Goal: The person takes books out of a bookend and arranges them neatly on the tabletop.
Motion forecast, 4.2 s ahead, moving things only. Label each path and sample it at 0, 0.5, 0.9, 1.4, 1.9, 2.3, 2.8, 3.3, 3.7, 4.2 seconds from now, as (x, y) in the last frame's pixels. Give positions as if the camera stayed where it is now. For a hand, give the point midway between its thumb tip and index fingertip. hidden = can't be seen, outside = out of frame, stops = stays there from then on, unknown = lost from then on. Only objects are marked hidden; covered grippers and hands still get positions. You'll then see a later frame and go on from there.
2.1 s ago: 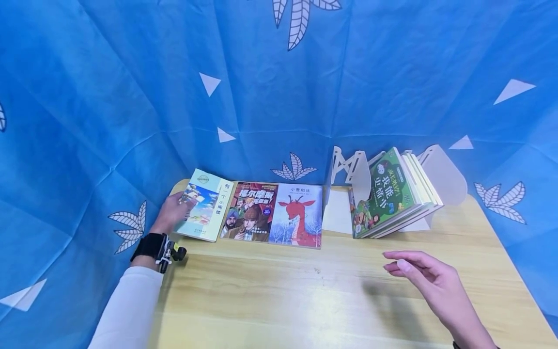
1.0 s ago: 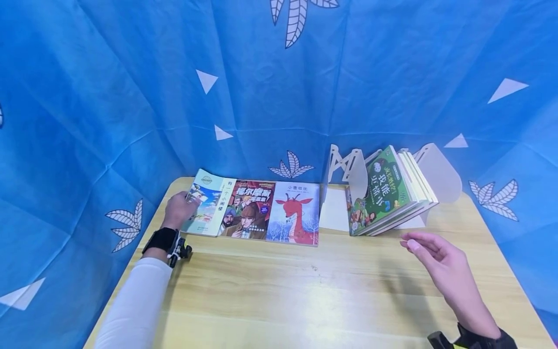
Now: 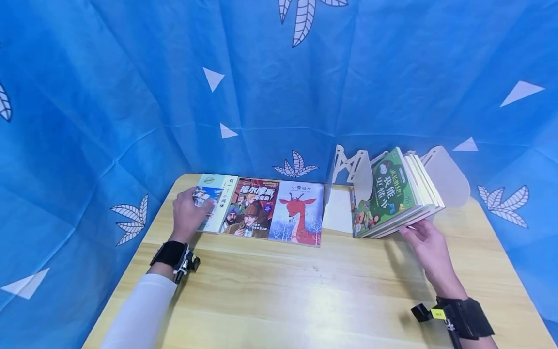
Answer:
red Diary of a Wimpy Kid book: hidden (409, 224) (409, 224) (412, 224) (416, 223) (420, 228) (431, 236) (446, 243) (461, 253) (454, 262)
left hand: (197, 194) (223, 200) (236, 215) (232, 220) (232, 225) (231, 228) (231, 229) (233, 229) (233, 231) (240, 233)
right hand: (402, 221) (397, 214) (398, 213) (401, 217) (409, 224) (415, 233) (430, 249) (446, 261) (464, 272) (465, 280)

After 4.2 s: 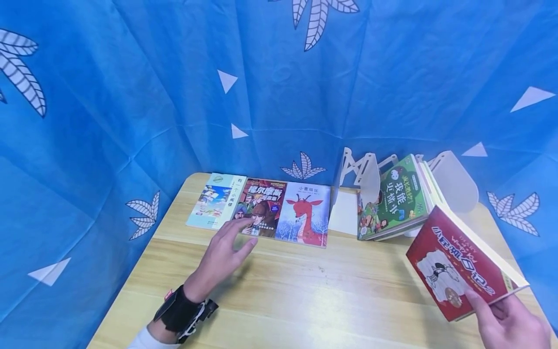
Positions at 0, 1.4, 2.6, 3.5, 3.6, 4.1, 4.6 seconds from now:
red Diary of a Wimpy Kid book: (460, 266) (350, 284) (329, 292) (293, 280) (284, 277) (233, 265) (201, 267)
left hand: (249, 230) (281, 264) (302, 284) (267, 261) (258, 258) (215, 247) (183, 249)
right hand: (471, 284) (364, 292) (341, 297) (340, 299) (343, 299) (358, 295) (365, 295)

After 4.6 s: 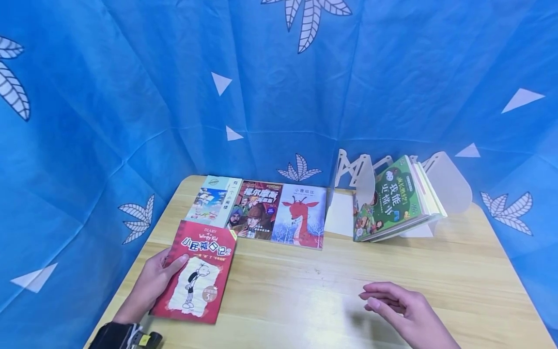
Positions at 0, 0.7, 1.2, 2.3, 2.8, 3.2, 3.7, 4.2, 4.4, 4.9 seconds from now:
red Diary of a Wimpy Kid book: (196, 270) (178, 272) (174, 272) (167, 271) stops
bright green and yellow book: hidden hidden hidden hidden hidden hidden (410, 227) (412, 227) (414, 227) (423, 229)
left hand: (178, 252) (161, 256) (157, 258) (148, 262) stops
right hand: (361, 297) (362, 299) (362, 300) (409, 236) (412, 230) (402, 223) (400, 214) (401, 217) (404, 219) (416, 234)

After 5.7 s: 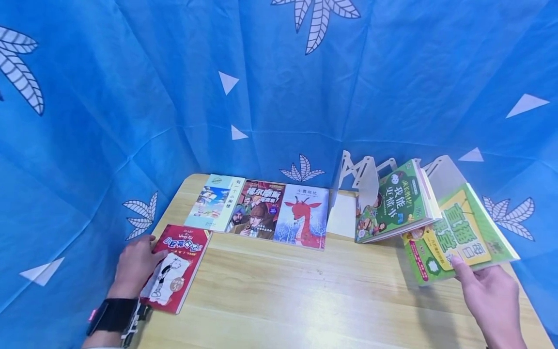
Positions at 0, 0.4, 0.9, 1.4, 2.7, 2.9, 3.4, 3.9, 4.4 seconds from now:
bright green and yellow book: (456, 239) (475, 241) (492, 243) hidden (354, 274) (343, 278) (329, 286) (323, 287) (287, 272)
left hand: (153, 248) (167, 238) (191, 235) (203, 237) (263, 250) (274, 258) (290, 279) (283, 279) (257, 260)
right hand: (451, 252) (473, 255) (497, 253) unknown

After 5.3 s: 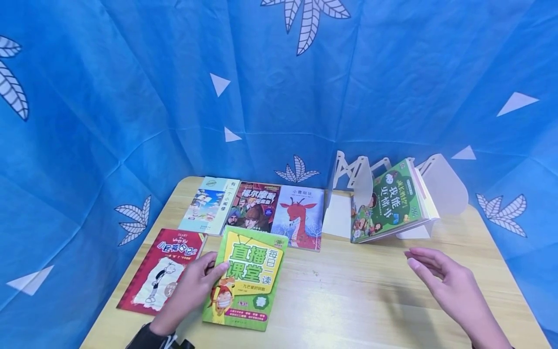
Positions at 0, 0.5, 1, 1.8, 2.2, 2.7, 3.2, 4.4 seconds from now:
bright green and yellow book: (246, 277) (233, 284) (223, 288) (218, 286) stops
left hand: (223, 261) (213, 263) (205, 265) (198, 271) (198, 269) (199, 266) (200, 266) (204, 258)

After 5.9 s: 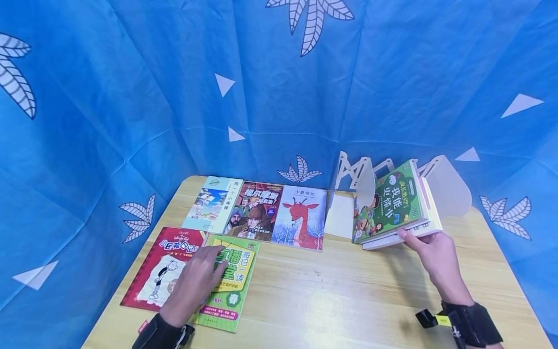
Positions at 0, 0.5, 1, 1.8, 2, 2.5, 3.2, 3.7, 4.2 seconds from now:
pink and white illustrated book: (410, 231) (410, 233) (417, 236) (454, 237) (468, 237) (487, 243) (468, 255) (422, 258) (376, 272)
right hand: (402, 225) (405, 233) (415, 242) (454, 255) (469, 257) (496, 260) (491, 268) (441, 272) (394, 280)

